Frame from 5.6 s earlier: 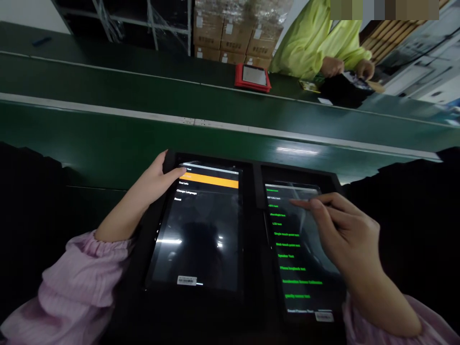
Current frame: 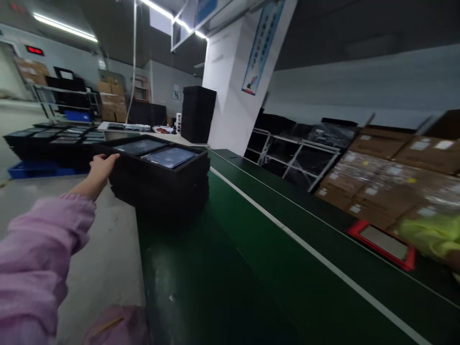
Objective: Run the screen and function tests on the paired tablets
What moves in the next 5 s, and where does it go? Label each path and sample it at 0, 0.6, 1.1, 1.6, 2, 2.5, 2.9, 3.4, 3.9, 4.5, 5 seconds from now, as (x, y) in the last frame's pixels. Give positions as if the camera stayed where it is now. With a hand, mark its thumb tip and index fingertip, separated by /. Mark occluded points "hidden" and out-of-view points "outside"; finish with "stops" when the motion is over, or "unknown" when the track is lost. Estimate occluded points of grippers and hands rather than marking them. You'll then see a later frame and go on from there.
black foam tray with two tablets: hidden (141, 157) (182, 193) (233, 322) (234, 325) (233, 311) (233, 311) (233, 311) (240, 316) (254, 312) (259, 316)

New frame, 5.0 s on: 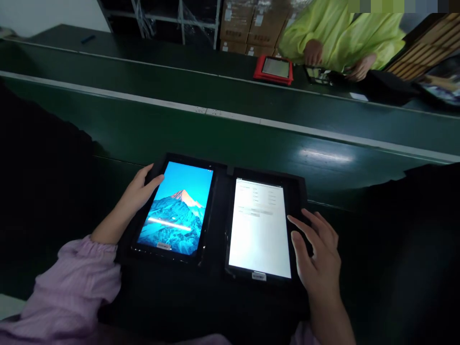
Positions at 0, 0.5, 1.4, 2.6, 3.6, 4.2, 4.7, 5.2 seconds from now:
black foam tray with two tablets: (220, 225) (224, 222) (224, 222) (224, 222) (224, 222) (224, 222) (226, 216) (225, 216)
left hand: (163, 175)/(156, 164) (167, 192)/(156, 167) (168, 206)/(143, 169) (175, 228)/(155, 177) (154, 234)/(150, 184) (162, 201)/(147, 169) (146, 177)/(151, 171) (145, 176)/(152, 171)
right hand: (293, 234)/(288, 220) (283, 260)/(270, 259) (282, 262)/(267, 259) (261, 263)/(248, 260) (262, 262)/(248, 261) (291, 212)/(282, 215) (286, 213)/(278, 213) (289, 215)/(280, 217)

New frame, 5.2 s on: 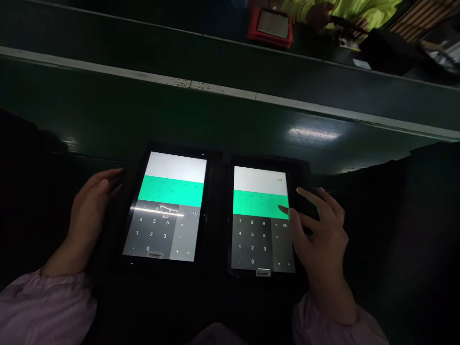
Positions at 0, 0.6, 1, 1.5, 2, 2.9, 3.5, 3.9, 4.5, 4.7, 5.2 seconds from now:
black foam tray with two tablets: (217, 218) (216, 218) (216, 218) (215, 219) (222, 229) (223, 223) (223, 226) (222, 225) (214, 232) stops
left hand: (111, 178)/(120, 171) (113, 179)/(123, 172) (116, 179)/(125, 173) (113, 172)/(120, 165) (128, 188)/(135, 168) (149, 209)/(140, 172) (150, 210)/(139, 173) (140, 208)/(140, 172) (130, 192)/(130, 166) (141, 185)/(135, 158) (140, 177)/(134, 152)
right hand: (290, 212)/(278, 214) (268, 225)/(255, 219) (290, 210)/(279, 209) (283, 214)/(272, 209) (211, 216)/(207, 216) (190, 220)/(179, 214) (202, 209)/(196, 208) (200, 210)/(193, 205) (256, 205)/(248, 199) (258, 208)/(249, 201) (278, 204)/(264, 196)

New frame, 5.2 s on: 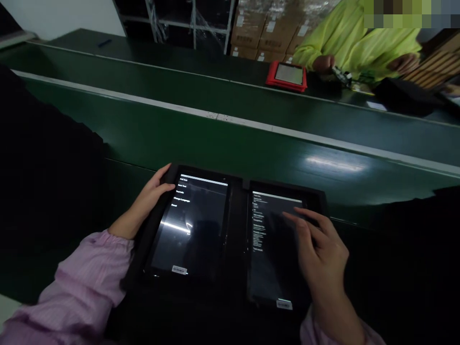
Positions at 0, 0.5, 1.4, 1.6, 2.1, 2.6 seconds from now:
right hand: (299, 220)/(285, 214) (278, 226)/(264, 220) (293, 222)/(280, 217) (285, 220)/(277, 211) (293, 221)/(284, 211) (285, 221)/(274, 218)

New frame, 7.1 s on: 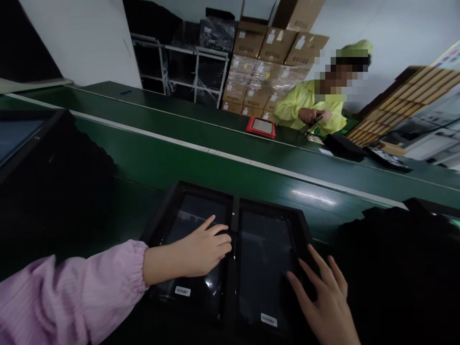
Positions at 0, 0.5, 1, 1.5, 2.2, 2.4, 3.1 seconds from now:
black foam tray with two tablets: (231, 264) (230, 256) (230, 256) (226, 260) (216, 250) (218, 244) (220, 239)
left hand: (225, 254)/(230, 253) (223, 213)/(221, 193) (226, 207)/(227, 193) (164, 209)/(161, 199) (161, 218)/(156, 199) (169, 218)/(162, 195) (155, 210)/(154, 203)
right hand: (290, 273)/(293, 259) (286, 239)/(291, 231) (293, 234)/(296, 226) unknown

